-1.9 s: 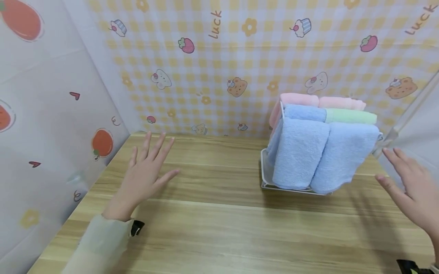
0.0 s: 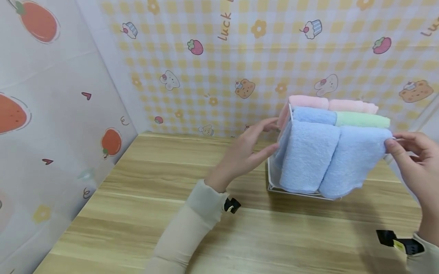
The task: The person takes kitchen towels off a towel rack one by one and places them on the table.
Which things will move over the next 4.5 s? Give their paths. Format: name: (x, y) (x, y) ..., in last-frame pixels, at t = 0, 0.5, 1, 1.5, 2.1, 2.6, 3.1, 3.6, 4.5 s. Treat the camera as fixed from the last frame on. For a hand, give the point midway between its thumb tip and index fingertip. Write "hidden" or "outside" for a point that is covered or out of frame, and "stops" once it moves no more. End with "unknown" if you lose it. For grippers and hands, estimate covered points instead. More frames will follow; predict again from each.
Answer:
light blue towel: (308, 157) (308, 157) (308, 157) (308, 156) (308, 157) (308, 158) (310, 155) (313, 147) (308, 126)
left hand: (278, 133) (292, 132) (300, 131) (302, 130) (312, 129) (313, 129) (314, 127) (314, 120) (292, 100)

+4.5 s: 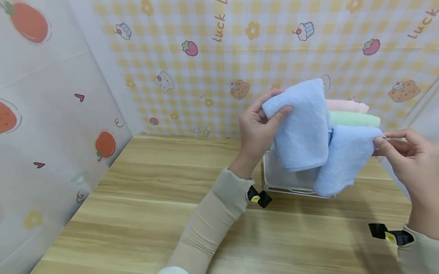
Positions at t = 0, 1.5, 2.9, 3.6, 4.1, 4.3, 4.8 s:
light blue towel: (302, 126) (214, 127) (177, 153) (180, 137) (179, 157) (179, 160) (180, 162)
left hand: (286, 100) (202, 103) (174, 130) (170, 123) (177, 139) (178, 143) (176, 145)

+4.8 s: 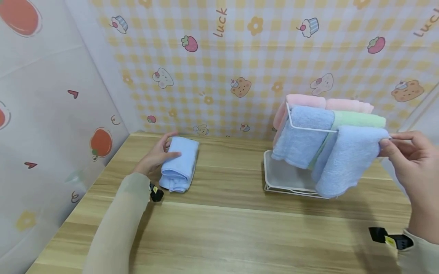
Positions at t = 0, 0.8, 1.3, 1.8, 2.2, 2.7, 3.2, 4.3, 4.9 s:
left hand: (175, 144) (172, 156) (179, 149) (211, 142) (247, 149) (298, 148) (326, 140) (357, 133) (356, 134)

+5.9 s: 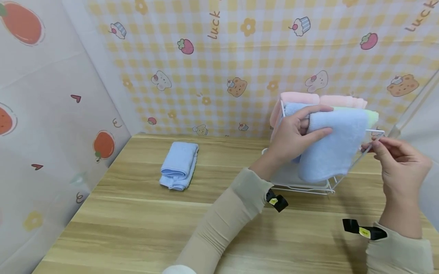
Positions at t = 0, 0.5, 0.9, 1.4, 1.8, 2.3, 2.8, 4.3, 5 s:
light blue towel: (333, 144) (328, 132) (315, 124) (303, 118) (291, 108) (268, 107) (240, 109) (201, 170) (200, 166)
left hand: (331, 120) (320, 108) (303, 101) (284, 99) (265, 93) (236, 92) (215, 97) (197, 147) (199, 142)

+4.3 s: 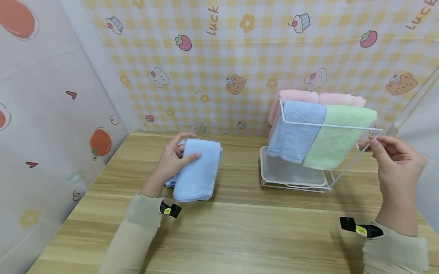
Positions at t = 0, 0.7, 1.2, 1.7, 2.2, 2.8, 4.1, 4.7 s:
light blue towel: (198, 170) (197, 165) (199, 166) (200, 166) (199, 168) (196, 158) stops
left hand: (195, 145) (197, 140) (201, 144) (196, 146) (191, 153) (193, 152) (262, 105) (289, 102)

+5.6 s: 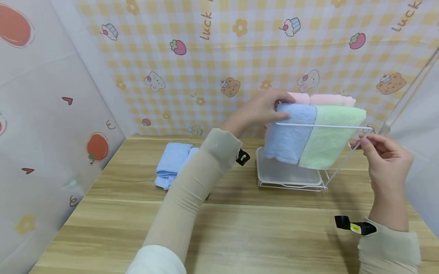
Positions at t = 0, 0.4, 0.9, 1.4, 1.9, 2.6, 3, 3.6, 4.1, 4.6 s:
light blue towel: (291, 133) (291, 132) (291, 130) (292, 129) (293, 126) (297, 112) (294, 103) (288, 98) (279, 87) (261, 94)
left hand: (292, 109) (292, 107) (293, 104) (293, 102) (292, 98) (287, 85) (276, 79) (258, 83) (240, 77) (223, 80)

